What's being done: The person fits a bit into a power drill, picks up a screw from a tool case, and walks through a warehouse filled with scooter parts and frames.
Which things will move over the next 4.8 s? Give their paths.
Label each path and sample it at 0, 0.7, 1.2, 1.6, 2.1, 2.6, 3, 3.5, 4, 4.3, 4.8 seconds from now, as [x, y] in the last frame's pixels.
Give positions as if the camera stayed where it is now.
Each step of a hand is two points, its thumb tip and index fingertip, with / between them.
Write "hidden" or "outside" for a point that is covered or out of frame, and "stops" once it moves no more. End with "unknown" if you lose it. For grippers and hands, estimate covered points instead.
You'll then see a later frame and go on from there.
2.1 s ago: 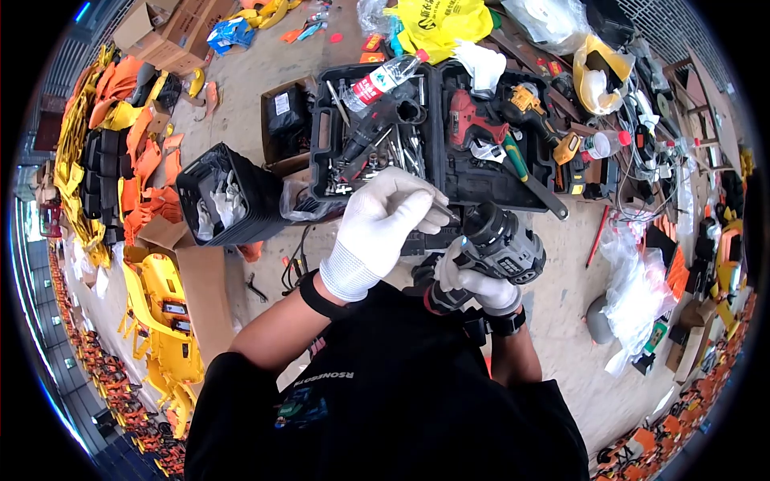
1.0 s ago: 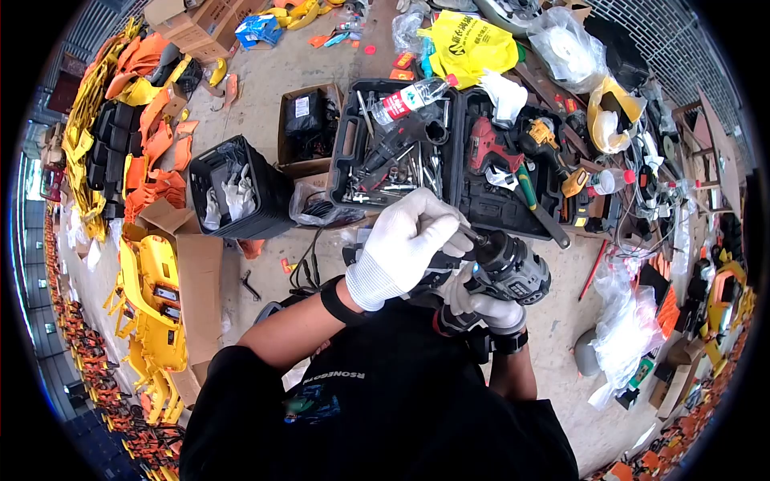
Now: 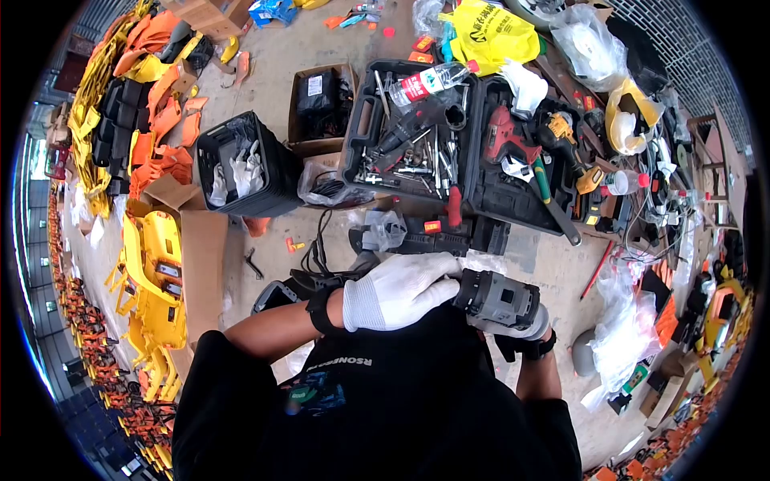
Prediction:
grey and black cordless drill: [498, 302] [496, 305] [493, 304] [483, 297] [493, 295] [497, 291] [496, 289] [500, 289] [509, 287] [521, 290] [561, 325]
metal driver bit: [452, 279] [432, 288] [428, 289] [425, 279] [445, 277] [452, 275] [450, 275] [449, 270] [460, 265] [480, 272] [535, 306]
left hand: [451, 282]/[457, 272] [444, 295]/[460, 271] [438, 297]/[442, 282] [430, 289]/[436, 271] [455, 287]/[464, 273] [451, 283]/[461, 268] [453, 280]/[453, 263] [453, 276]/[456, 258] [451, 264]/[449, 266] [467, 265]/[464, 270] [527, 305]/[524, 302]
right hand: [476, 324]/[469, 294] [475, 332]/[473, 290] [469, 330]/[467, 296] [466, 326]/[463, 286] [476, 325]/[474, 281] [474, 321]/[472, 277] [471, 319]/[468, 284] [474, 316]/[473, 277] [480, 318]/[477, 284] [495, 324]/[491, 288] [532, 352]/[535, 322]

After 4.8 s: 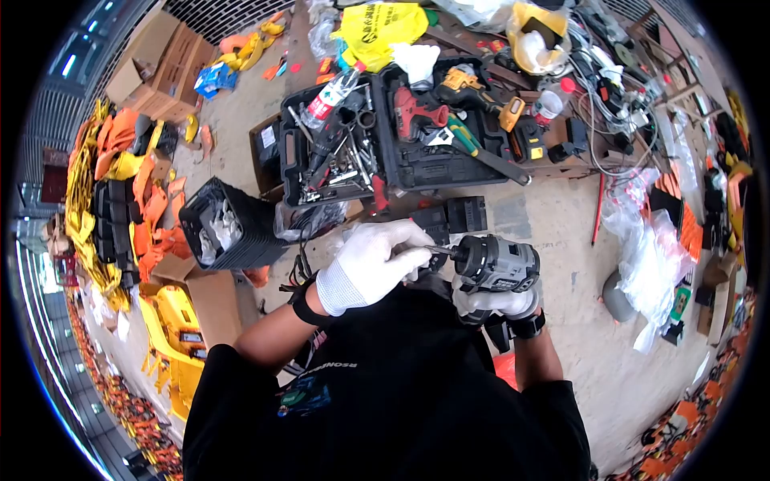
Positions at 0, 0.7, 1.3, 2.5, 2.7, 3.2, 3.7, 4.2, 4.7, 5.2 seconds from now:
grey and black cordless drill: [497, 265] [499, 381] [629, 381] [668, 415] [674, 423] [669, 437] [683, 425] [700, 409] hidden hidden
metal driver bit: [439, 250] [475, 355] [643, 355] [678, 400] [685, 410] [685, 424] [692, 414] [706, 400] hidden hidden
left hand: [424, 251]/[426, 249] [477, 342]/[464, 340] [643, 351]/[641, 347] [681, 400]/[679, 396] [688, 407]/[687, 406] [687, 421]/[686, 420] [694, 412]/[693, 410] unknown
right hand: [471, 304]/[464, 271] [491, 396]/[496, 369] [616, 388]/[624, 375] [666, 417]/[669, 413] [673, 424]/[676, 419] [670, 431]/[671, 430] [682, 424]/[684, 421] [700, 410]/[701, 407] unknown

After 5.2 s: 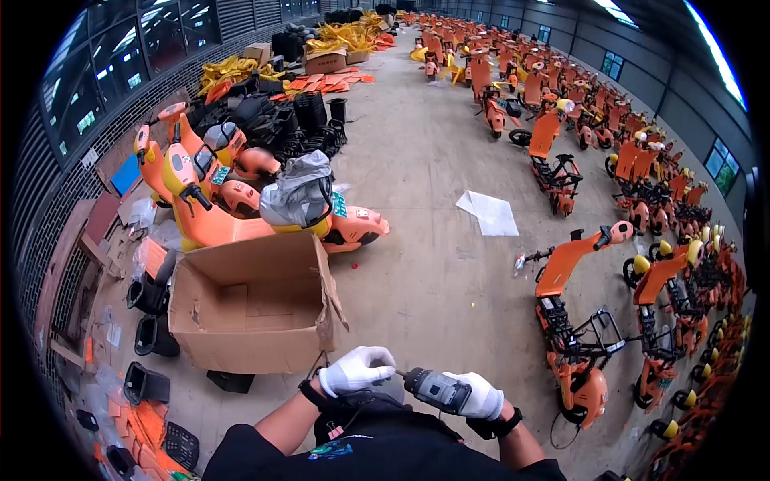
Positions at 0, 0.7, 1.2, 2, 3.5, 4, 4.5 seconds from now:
grey and black cordless drill: [437, 390] [474, 196] [439, 111] [412, 77] [370, 50] [368, 43] [374, 38]
metal driver bit: [399, 373] [448, 178] [421, 110] [399, 77] [362, 52] [365, 44] [368, 38]
left hand: [396, 368]/[393, 368] [445, 172]/[442, 179] [417, 107]/[417, 111] [396, 75]/[396, 78] [360, 51]/[360, 53] [361, 42]/[362, 43] [367, 38]/[368, 39]
right hand: [441, 399]/[437, 384] [474, 201]/[467, 194] [442, 112]/[437, 111] [412, 77]/[410, 78] [371, 50]/[369, 51] [369, 42]/[368, 43] [374, 38]/[373, 38]

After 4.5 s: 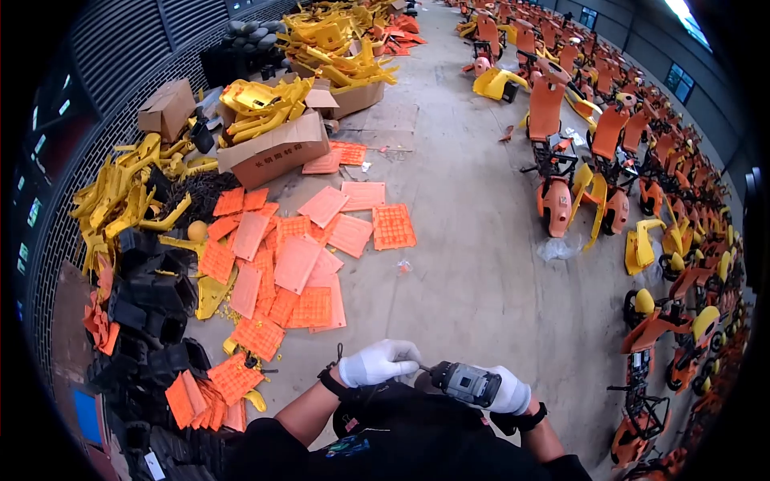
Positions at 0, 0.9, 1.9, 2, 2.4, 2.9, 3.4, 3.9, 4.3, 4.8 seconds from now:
grey and black cordless drill: [466, 384] [456, 113] [443, 37] [440, 34] [444, 28] [437, 18] [445, 28] [450, 25] [453, 23] [456, 32]
metal driver bit: [423, 368] hidden hidden hidden [434, 25] [429, 18] hidden hidden hidden hidden
left hand: [418, 363]/[418, 365] [436, 107]/[437, 110] [430, 37]/[431, 40] [429, 35]/[429, 38] [433, 24]/[433, 26] [427, 17]/[427, 18] [412, 13]/[411, 14] [411, 18]/[409, 20] [410, 27]/[410, 28] [417, 20]/[416, 21]
right hand: [467, 397]/[460, 376] [466, 117]/[462, 111] [449, 37]/[446, 37] [445, 34]/[443, 34] [445, 27]/[444, 28] [438, 18]/[437, 19] [445, 27]/[446, 29] [451, 49]/[453, 52] [451, 24]/[451, 24] [452, 32]/[454, 34]

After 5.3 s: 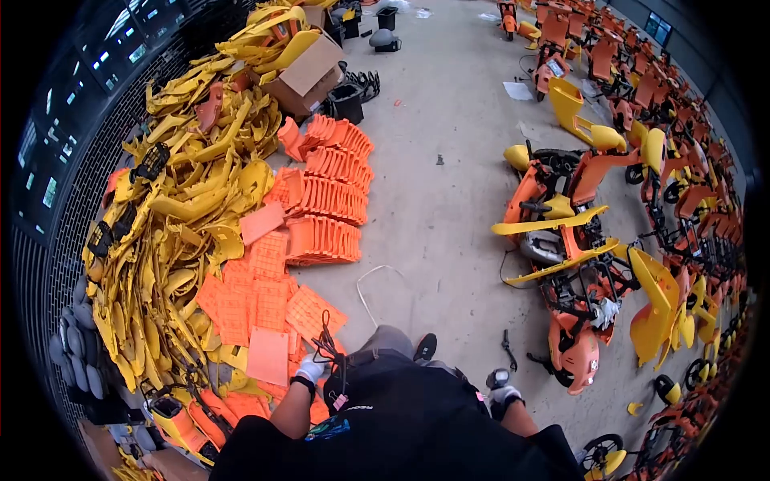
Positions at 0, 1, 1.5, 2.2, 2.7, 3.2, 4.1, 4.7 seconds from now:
grey and black cordless drill: [498, 381] [482, 113] [463, 49] [451, 30] [444, 21] [444, 10] outside hidden
left hand: [329, 353]/[329, 359] [364, 165]/[366, 166] [371, 110]/[372, 114] [364, 67]/[366, 69] [377, 32]/[378, 33] [385, 17]/[385, 19] [392, 10]/[394, 11] [394, 2]/[394, 3]
right hand: [488, 393]/[491, 395] [499, 171]/[500, 176] [461, 55]/[462, 55] [455, 58]/[459, 61] [442, 22]/[443, 23] [452, 27]/[454, 29] outside [440, 1]/[442, 3]

